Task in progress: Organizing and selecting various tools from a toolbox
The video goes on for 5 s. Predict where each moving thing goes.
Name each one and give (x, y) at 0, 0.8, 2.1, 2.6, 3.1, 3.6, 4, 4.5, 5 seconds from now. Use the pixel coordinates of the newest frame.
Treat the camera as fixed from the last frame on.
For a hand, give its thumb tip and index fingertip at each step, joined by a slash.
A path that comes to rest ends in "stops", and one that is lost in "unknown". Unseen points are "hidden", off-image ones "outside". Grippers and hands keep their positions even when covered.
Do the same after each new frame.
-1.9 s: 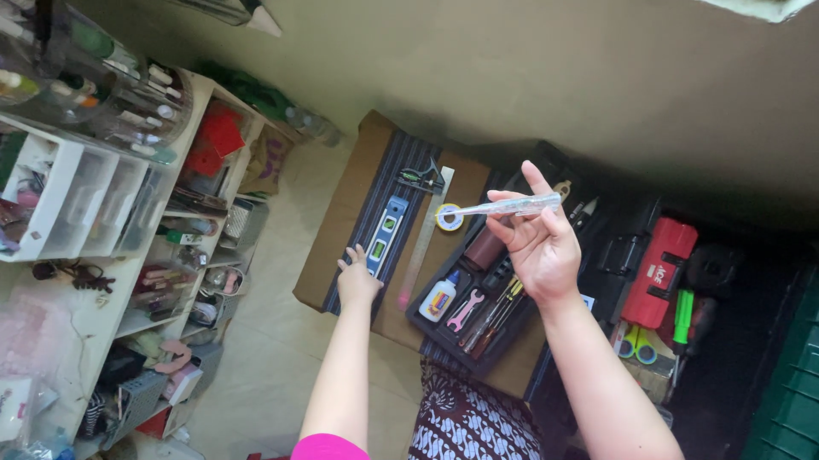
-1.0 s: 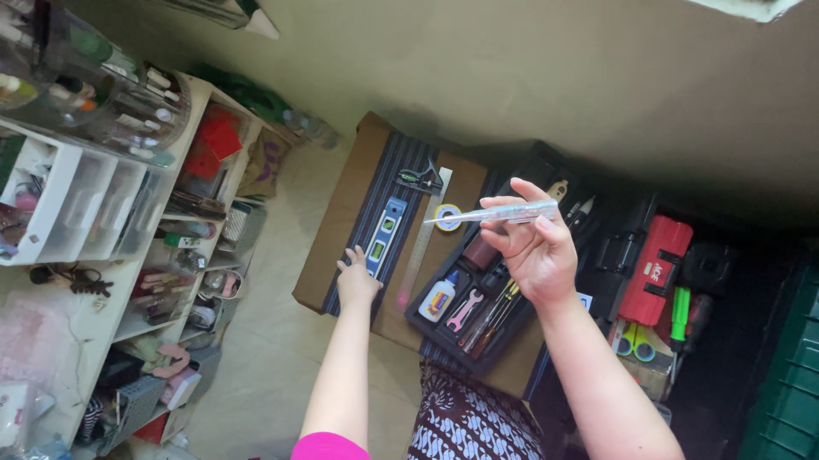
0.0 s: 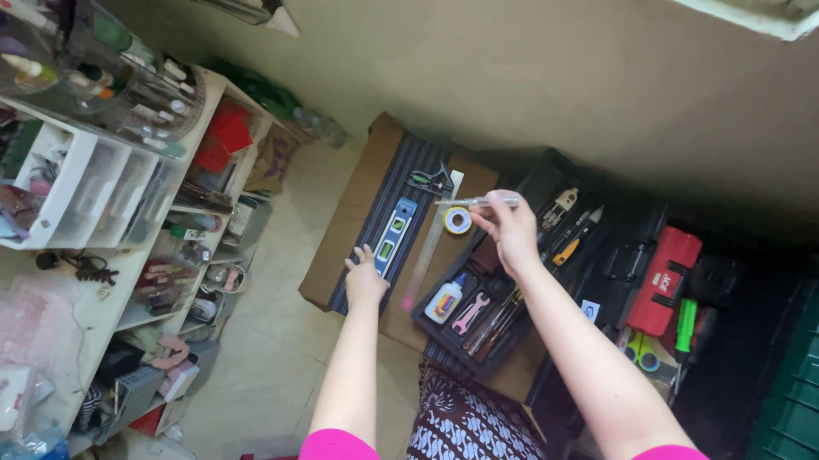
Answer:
clear tester screwdriver: (481, 202) (472, 203) (459, 198) (454, 198) (454, 200) (467, 200) (464, 205) (485, 207) (513, 296)
right hand: (491, 195)/(490, 194) (464, 202)/(466, 194) (454, 207)/(468, 163) (453, 204)/(457, 166) (452, 211)/(454, 175) (463, 209)/(478, 190) (463, 213)/(468, 200) (475, 211)/(485, 201) (498, 309)/(503, 306)

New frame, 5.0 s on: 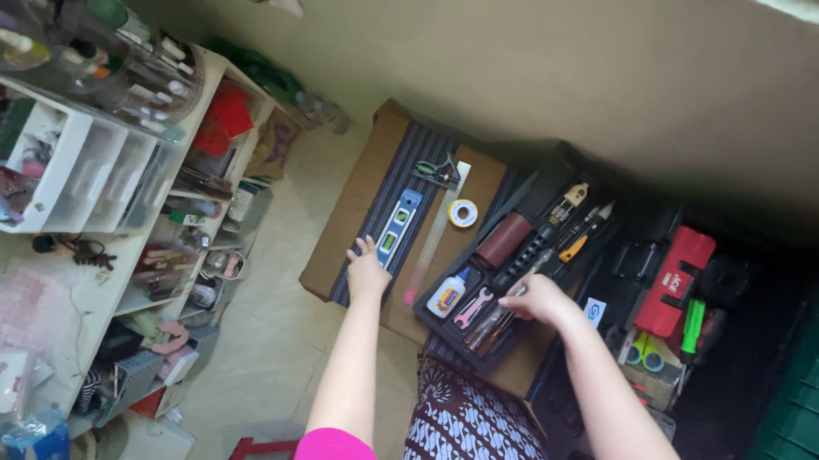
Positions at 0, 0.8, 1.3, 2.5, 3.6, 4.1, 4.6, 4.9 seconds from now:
clear tester screwdriver: (518, 290) hidden hidden (486, 324) stops
yellow and white tape roll: (463, 213) (463, 213) (463, 213) (463, 213) (459, 212) (458, 217) (547, 179) (539, 200)
right hand: (503, 303)/(508, 300) (477, 349)/(482, 349) (473, 346)/(471, 338) (511, 302)/(510, 301) (470, 222)/(469, 207) (453, 231)/(460, 202) (533, 187)/(556, 170) (530, 210)/(548, 187)

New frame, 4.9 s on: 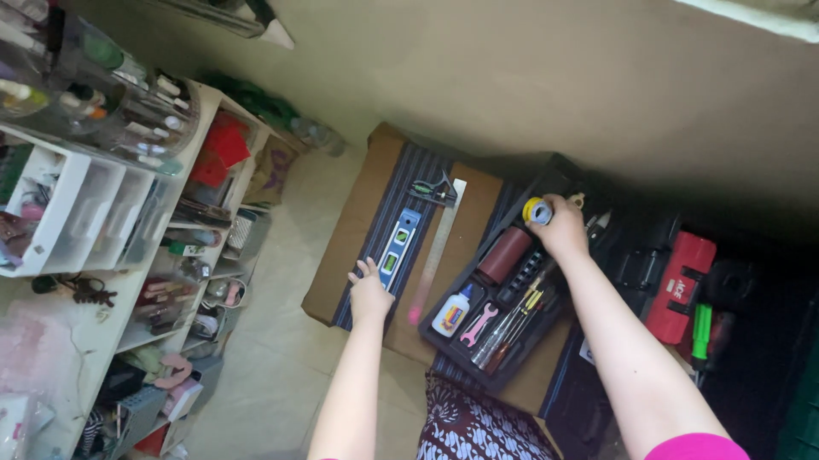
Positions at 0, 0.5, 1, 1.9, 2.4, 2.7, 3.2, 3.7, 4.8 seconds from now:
yellow and white tape roll: (537, 212) (542, 203) (550, 189) (569, 179) stops
blue spirit level: (397, 248) (397, 248) (397, 248) (397, 248) (395, 244) (463, 229) (734, 327) (703, 367) (669, 359)
left hand: (389, 300)/(368, 261) (391, 301)/(368, 261) (385, 301)/(366, 262) (389, 298)/(371, 262) (396, 287)/(378, 264) (492, 286)/(457, 261) (747, 396)/(736, 351) (698, 346)/(710, 319) (687, 339)/(686, 317)
right hand: (529, 223)/(545, 199) (531, 214)/(555, 197) (542, 203)/(565, 179) (413, 304)/(404, 283) (532, 284)/(529, 260) (654, 338)/(647, 318) (720, 349)/(723, 327) (727, 366)/(719, 353) (686, 356)/(686, 346)

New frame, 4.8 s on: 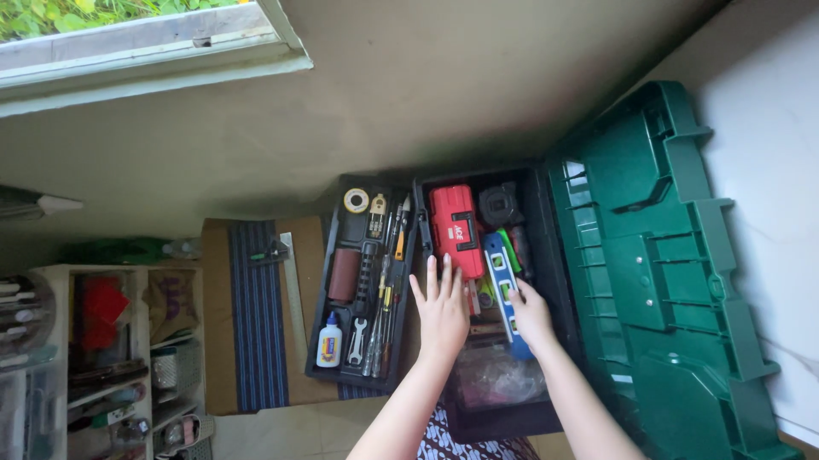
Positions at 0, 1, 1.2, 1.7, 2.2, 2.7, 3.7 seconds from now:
blue spirit level: (508, 295) (524, 337) (525, 336) (517, 304) (496, 295) (489, 273) (485, 264)
right hand: (510, 288)/(513, 278) (508, 340)/(531, 337) (512, 341)/(537, 332) (502, 311)/(528, 292) (486, 281)/(492, 276) (485, 262)/(487, 258) (485, 270)/(488, 262)

